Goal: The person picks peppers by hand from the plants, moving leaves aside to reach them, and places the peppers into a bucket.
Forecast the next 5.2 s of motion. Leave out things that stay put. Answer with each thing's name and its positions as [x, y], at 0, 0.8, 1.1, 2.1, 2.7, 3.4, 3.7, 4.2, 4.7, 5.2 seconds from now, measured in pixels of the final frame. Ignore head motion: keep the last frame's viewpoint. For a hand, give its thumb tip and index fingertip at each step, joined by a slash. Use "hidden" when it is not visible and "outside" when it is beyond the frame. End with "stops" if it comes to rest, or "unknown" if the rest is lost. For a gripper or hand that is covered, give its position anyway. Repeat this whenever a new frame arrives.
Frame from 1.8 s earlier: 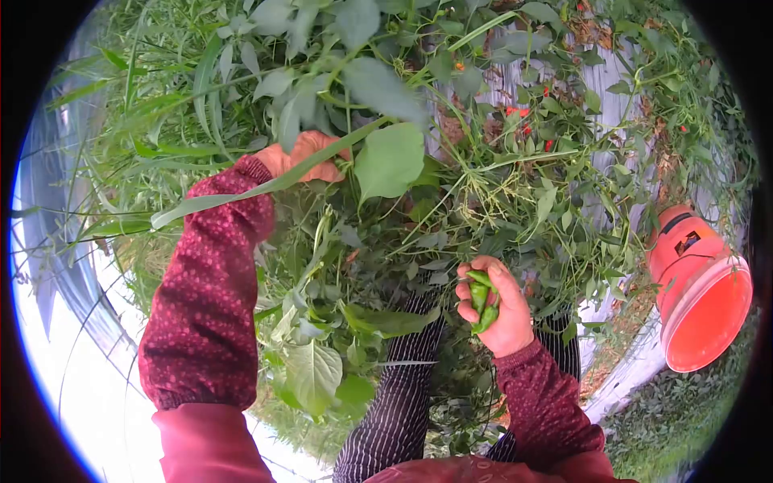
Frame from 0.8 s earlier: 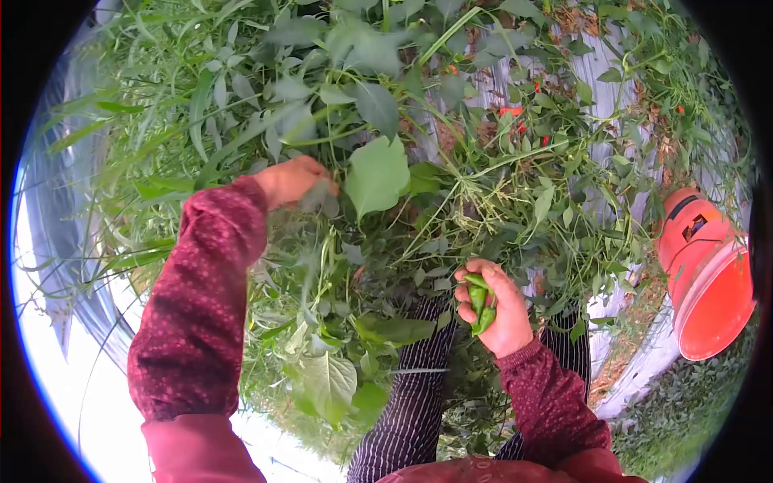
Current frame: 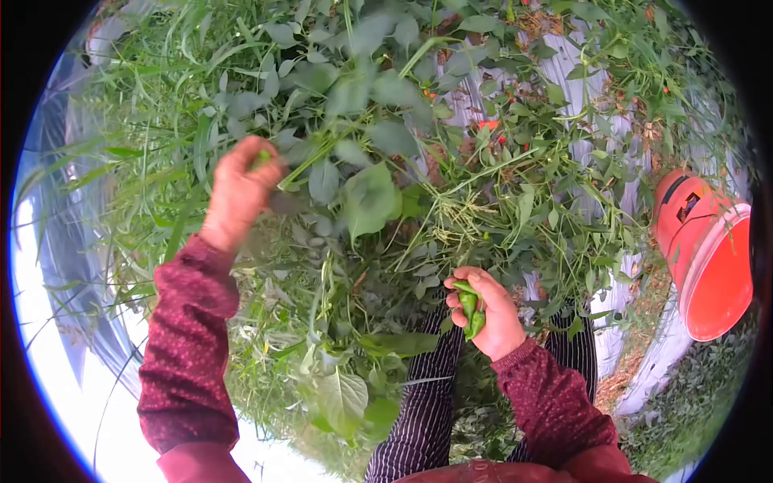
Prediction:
orange plastic bucket: [704, 255] [704, 255] [704, 255] [704, 255] [704, 255] [717, 263] [711, 260] [731, 229] [701, 119] [712, 158]
handful of green peppers: [470, 308] [469, 321] [469, 327] [448, 314] [532, 321] hidden hidden hidden hidden hidden
green pepper: [261, 158] [435, 301] hidden hidden hidden hidden hidden hidden hidden hidden
leafy pepper sprig: hidden hidden hidden [446, 368] [492, 346] hidden hidden hidden hidden hidden
left hand: [281, 165]/[279, 161] [448, 309]/[452, 296] [333, 178]/[331, 171] [421, 352]/[429, 335] [426, 329]/[439, 301] [730, 335]/[737, 310] [646, 298]/[648, 286] [539, 301]/[542, 290] [426, 303]/[439, 285] [341, 266]/[331, 238]
right hand: [477, 276]/[462, 275] [447, 335]/[439, 339] [457, 310]/[450, 281] [435, 328]/[430, 319] [536, 319]/[518, 300] [720, 344]/[711, 327] [697, 328]/[686, 322] [722, 311]/[717, 300] [730, 211]/[725, 197] [737, 227]/[727, 219]

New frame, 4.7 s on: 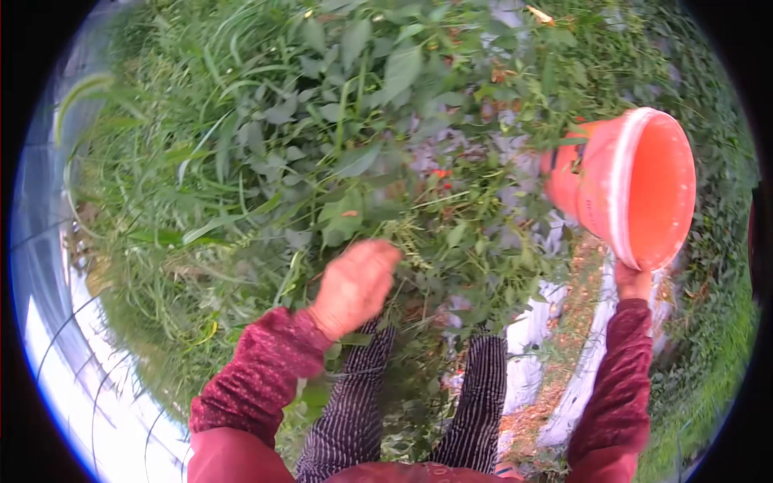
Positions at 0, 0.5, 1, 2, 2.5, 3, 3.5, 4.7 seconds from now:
orange plastic bucket: [624, 187] [634, 218] [617, 222] stops
left hand: [380, 268]/[390, 256] [315, 253]/[309, 233] [362, 341]/[367, 328] [343, 369]/[352, 344] [328, 306]/[330, 296] [316, 309]/[315, 305] [292, 319]/[300, 310] [318, 244]/[309, 235]
right hand: [638, 257]/[636, 247] [651, 272]/[641, 266] [525, 235]/[518, 222] [333, 320]/[353, 315] [341, 334]/[345, 330] [338, 326]/[346, 318] [333, 327]/[345, 319] [329, 321]/[343, 319]

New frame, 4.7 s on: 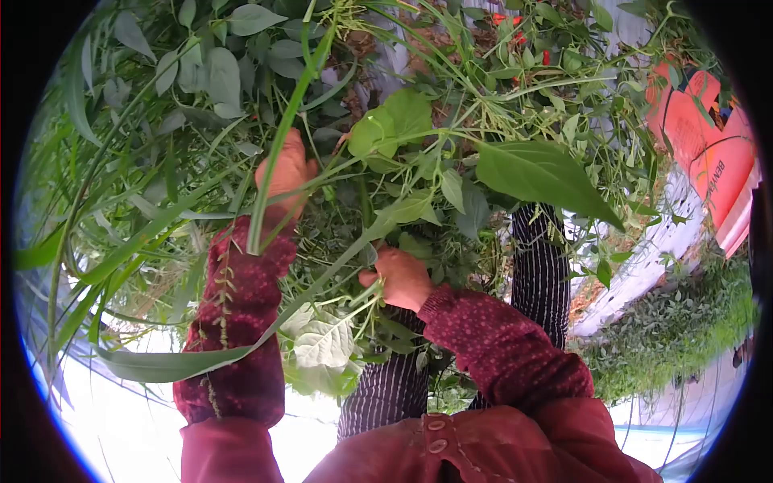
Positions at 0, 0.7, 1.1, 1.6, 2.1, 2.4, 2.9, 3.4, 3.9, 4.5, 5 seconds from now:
left hand: [313, 154]/[294, 141] [286, 253]/[278, 234] [273, 275]/[265, 254] [369, 197]/[392, 155] [336, 115]/[353, 79] [365, 172]/[382, 128] [380, 206]/[406, 143] [298, 79]/[293, 73] [273, 105]/[266, 104] [293, 285]/[283, 268] [317, 281]/[308, 268]
right hand: [362, 278]/[381, 264] [359, 276]/[374, 256] [362, 278]/[380, 269] [359, 279]/[379, 277] [360, 231]/[381, 199] [378, 189]/[402, 128] [446, 141]/[438, 126] [402, 174]/[394, 154] [395, 186]/[384, 170] [376, 205]/[371, 179] [275, 174]/[274, 172]

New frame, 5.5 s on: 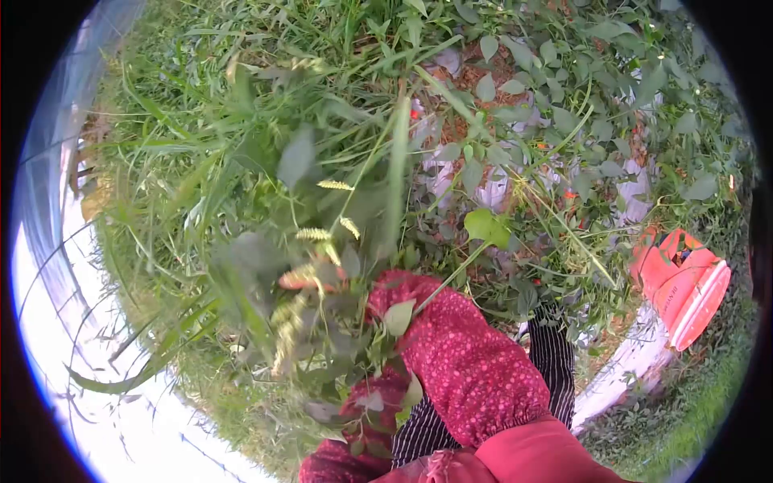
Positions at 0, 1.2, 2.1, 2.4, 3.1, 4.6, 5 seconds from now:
handful of green peppers: hidden hidden [402, 375] [425, 378] hidden [379, 401] [386, 408]
left hand: [397, 350]/[397, 339] [401, 391]/[358, 358] [408, 408]/[382, 382] [403, 401]/[384, 378] [414, 397]/[393, 376] [425, 424]/[431, 407] [414, 410]/[418, 401]
right hand: [286, 305]/[289, 287] [399, 387]/[372, 370] [411, 382]/[410, 367] [422, 384]/[423, 374] [427, 383]/[431, 367] [372, 411]/[378, 397] [379, 422]/[384, 406]

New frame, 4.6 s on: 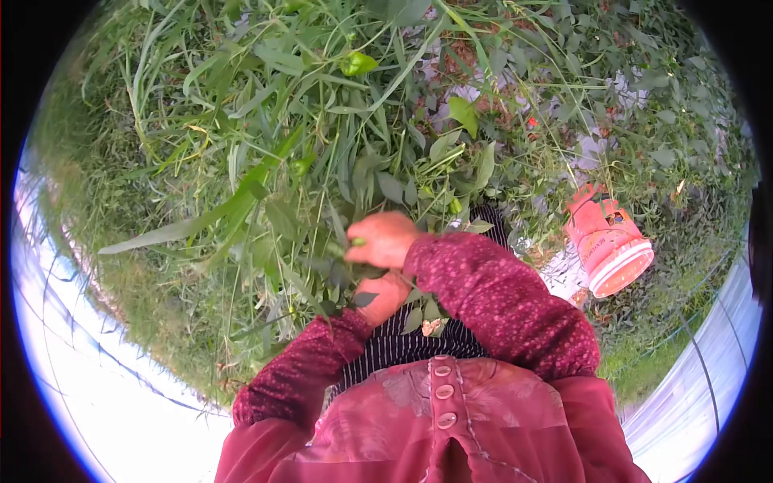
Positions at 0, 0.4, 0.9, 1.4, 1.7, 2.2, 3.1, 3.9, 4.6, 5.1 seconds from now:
handful of green peppers: [358, 243] [373, 246] [393, 279] [389, 251] [411, 249] [436, 269] hidden hidden hidden hidden
left hand: [388, 283]/[396, 264] [369, 272]/[375, 262] [368, 290]/[373, 281] [373, 319]/[388, 299] [391, 266]/[401, 233] [353, 265]/[354, 261] [389, 168]/[386, 163] [376, 204]/[372, 191] [370, 159]/[382, 134] [374, 155]/[373, 146]
right hand: [351, 253]/[354, 240] [365, 261]/[368, 245] [386, 293]/[385, 280] [382, 260]/[380, 250] [396, 261]/[395, 254] [428, 270]/[429, 257] [400, 236]/[395, 207] [403, 205]/[390, 187] [408, 222]/[396, 200] [414, 211]/[398, 193]

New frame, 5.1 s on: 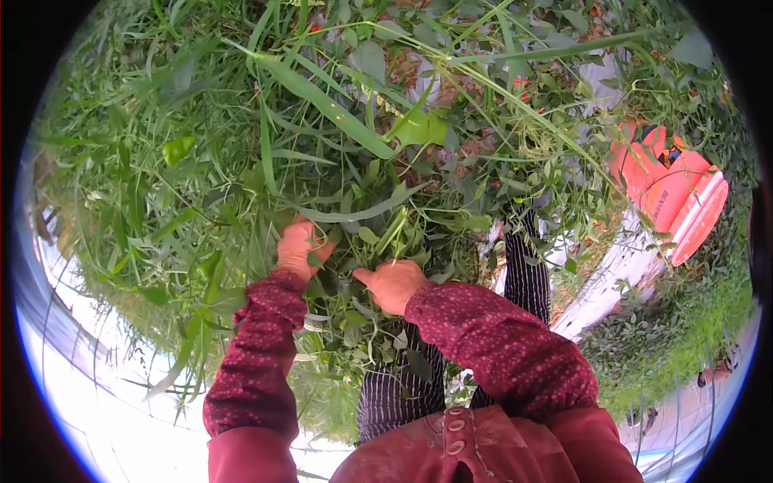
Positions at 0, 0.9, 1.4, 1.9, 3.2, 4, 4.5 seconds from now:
handful of green peppers: hidden [611, 243] [724, 239] hidden hidden hidden hidden
left hand: [324, 238]/[321, 229] [630, 204]/[623, 197] [721, 273]/[727, 244] [402, 155]/[393, 138] [250, 184]/[245, 162] [170, 207]/[183, 194] [280, 277]/[291, 270]
right hand: [383, 286]/[362, 269] [624, 238]/[609, 205] [721, 256]/[711, 241] [663, 221]/[654, 208] [410, 278]/[403, 260] [407, 276]/[401, 256] [400, 273]/[396, 253]

